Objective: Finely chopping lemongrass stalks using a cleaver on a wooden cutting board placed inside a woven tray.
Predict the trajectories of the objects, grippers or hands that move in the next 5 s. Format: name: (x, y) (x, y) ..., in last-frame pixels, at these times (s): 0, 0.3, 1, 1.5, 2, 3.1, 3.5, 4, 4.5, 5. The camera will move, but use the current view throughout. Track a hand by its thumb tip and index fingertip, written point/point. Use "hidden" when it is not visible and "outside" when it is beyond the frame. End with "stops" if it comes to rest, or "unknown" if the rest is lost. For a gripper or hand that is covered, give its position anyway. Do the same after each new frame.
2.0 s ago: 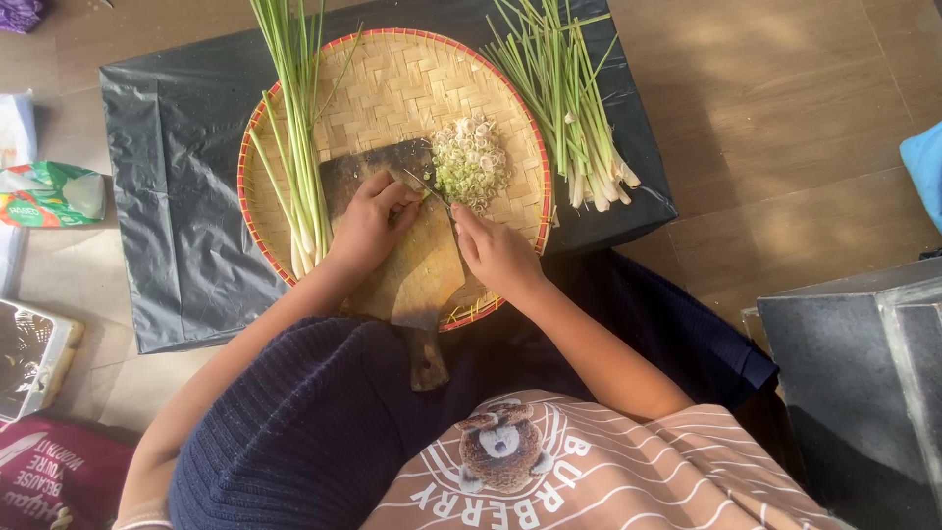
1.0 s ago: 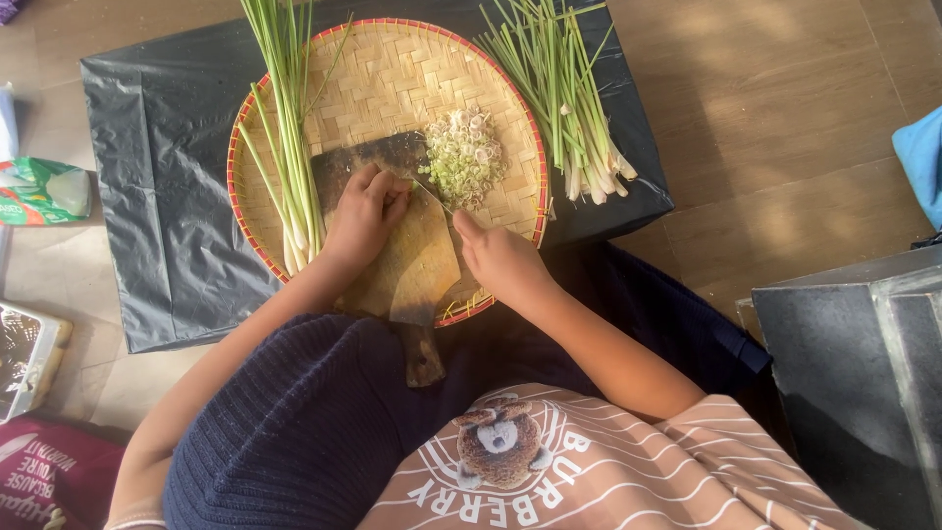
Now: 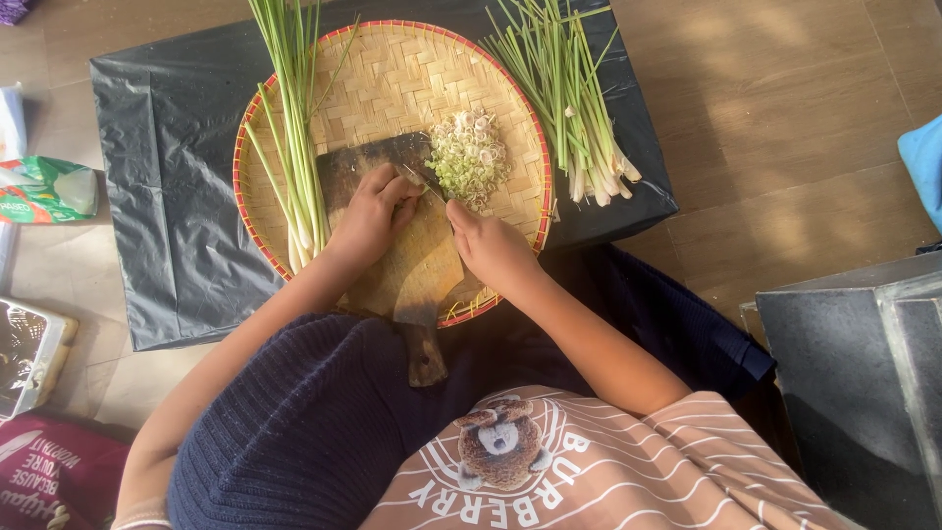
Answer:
right hand: (463, 230)/(448, 217) (456, 219)/(434, 191) (460, 222)/(458, 207) (464, 223)/(459, 205) (463, 231)/(452, 211) (465, 234)/(445, 211) (460, 223)/(448, 211) (458, 224)/(455, 206) (463, 219)/(459, 201) (462, 233)/(446, 209)

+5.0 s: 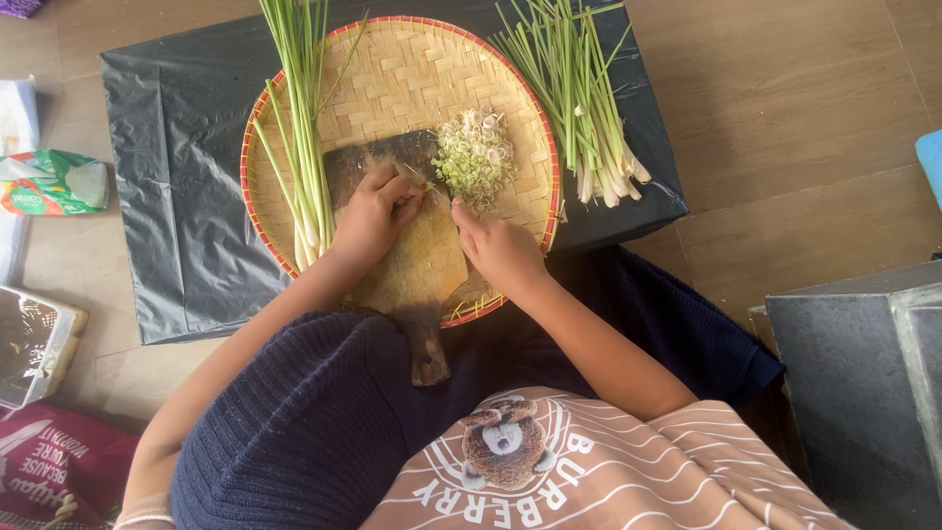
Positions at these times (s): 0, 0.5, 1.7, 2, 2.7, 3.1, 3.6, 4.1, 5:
short lemongrass stalk piece: (424, 188) (427, 187) (425, 189) (424, 188) (427, 193) (411, 216) (425, 199) (427, 185) (438, 185)
left hand: (419, 199)/(414, 197) (417, 199)/(413, 195) (418, 199)/(415, 196) (416, 195)/(415, 196) (420, 205)/(413, 204) (405, 184)/(413, 184) (426, 216)/(410, 188) (402, 209)/(395, 202) (426, 195)/(422, 188)

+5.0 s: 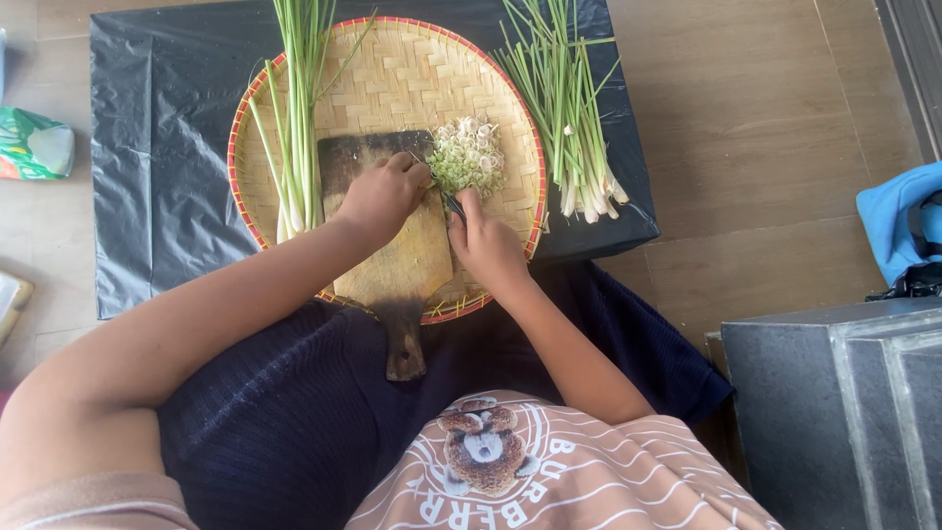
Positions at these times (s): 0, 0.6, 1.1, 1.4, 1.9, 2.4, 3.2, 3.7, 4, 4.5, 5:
right hand: (455, 219)/(458, 205) (453, 223)/(465, 209) (448, 211)/(455, 205) (472, 241)/(478, 236) (464, 220)/(472, 214) (458, 221)/(470, 211) (458, 221)/(466, 211) (454, 221)/(466, 222) (448, 214)/(459, 211) (462, 229)/(474, 220) (463, 224)/(467, 214)

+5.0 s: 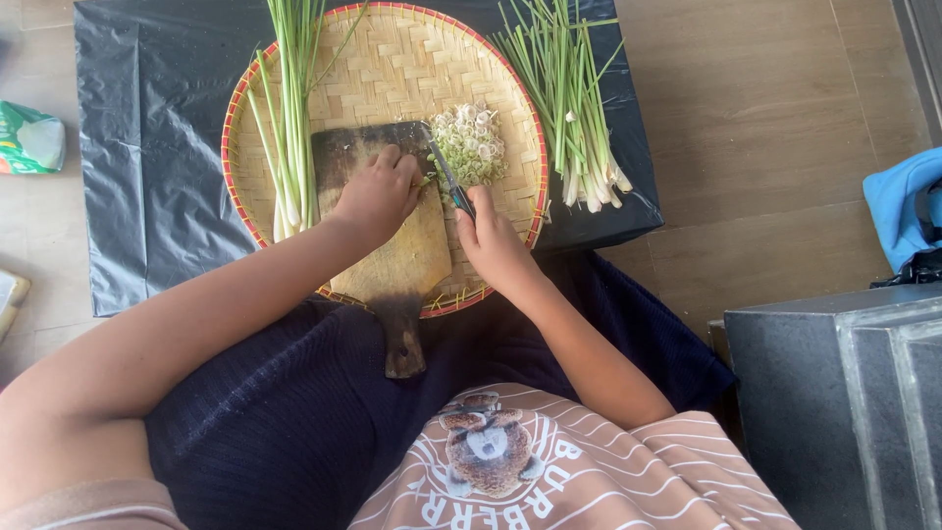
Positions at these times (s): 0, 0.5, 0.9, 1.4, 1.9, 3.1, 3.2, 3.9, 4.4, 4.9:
small dark-handled knife: (450, 180) (432, 196) (455, 201) (478, 172) (450, 198) (458, 201) (453, 202) (442, 188) (452, 201) (451, 198)
left hand: (410, 188)/(400, 189) (414, 205)/(401, 197) (412, 210)/(398, 204) (430, 196)/(413, 194) (419, 188)/(412, 185) (400, 195)/(409, 187) (399, 194)/(409, 185) (402, 196)/(413, 186) (398, 202)/(404, 191) (367, 195)/(381, 186)
right hand: (462, 216)/(466, 206) (447, 245)/(448, 228) (474, 230)/(473, 220) (484, 200)/(491, 193) (462, 224)/(464, 206) (461, 225)/(472, 219) (461, 228)/(470, 220) (451, 214)/(459, 209) (479, 240)/(474, 226) (478, 239)/(475, 221)

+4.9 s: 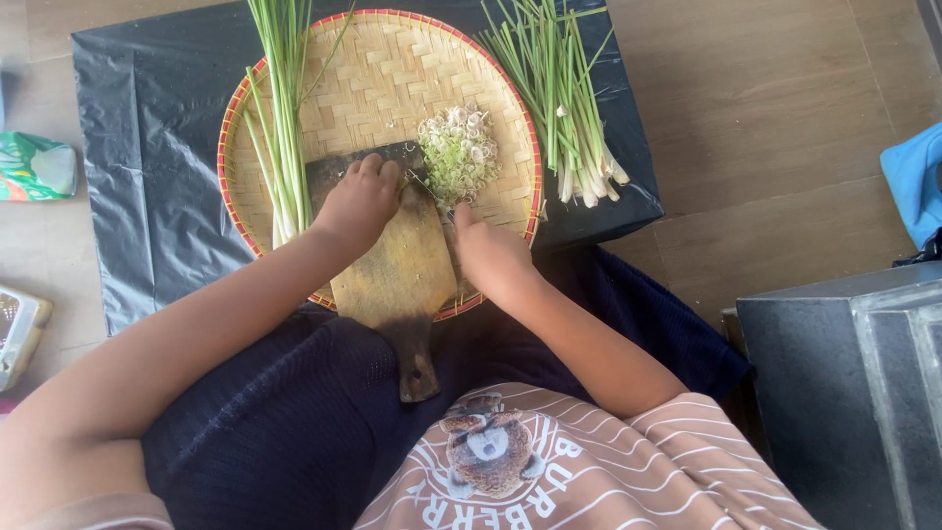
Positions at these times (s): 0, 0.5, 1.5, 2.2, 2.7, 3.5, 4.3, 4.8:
small dark-handled knife: (443, 205) (448, 187) (439, 189) (439, 196) (430, 189) (413, 173) (427, 184) (424, 187)
short lemongrass stalk piece: hidden (393, 185) (415, 186) (421, 184) (422, 184) hidden (419, 188) (419, 187)
left hand: (362, 206)/(375, 196) (380, 205)/(371, 195) (406, 199)/(397, 193) (406, 194)/(400, 191) (411, 193)/(404, 190) (409, 194)/(405, 194) (405, 202)/(404, 192) (391, 209)/(407, 191)
right hand: (473, 244)/(469, 226) (450, 208)/(456, 193) (453, 210)/(449, 194) (456, 223)/(456, 206) (457, 225)/(438, 183) (443, 220)/(418, 178) (457, 230)/(434, 184) (450, 235)/(428, 190)

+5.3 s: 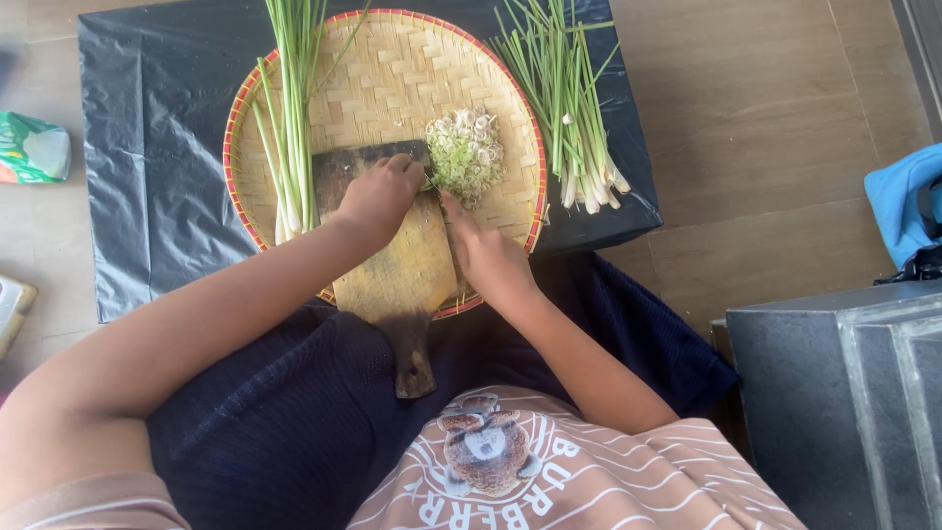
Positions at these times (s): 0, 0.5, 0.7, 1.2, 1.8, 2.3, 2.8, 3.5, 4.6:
right hand: (464, 244)/(446, 196) (456, 226)/(445, 198) (458, 231)/(446, 204) (449, 221)/(437, 199) (452, 225)/(442, 203) (459, 223)/(462, 204) stops

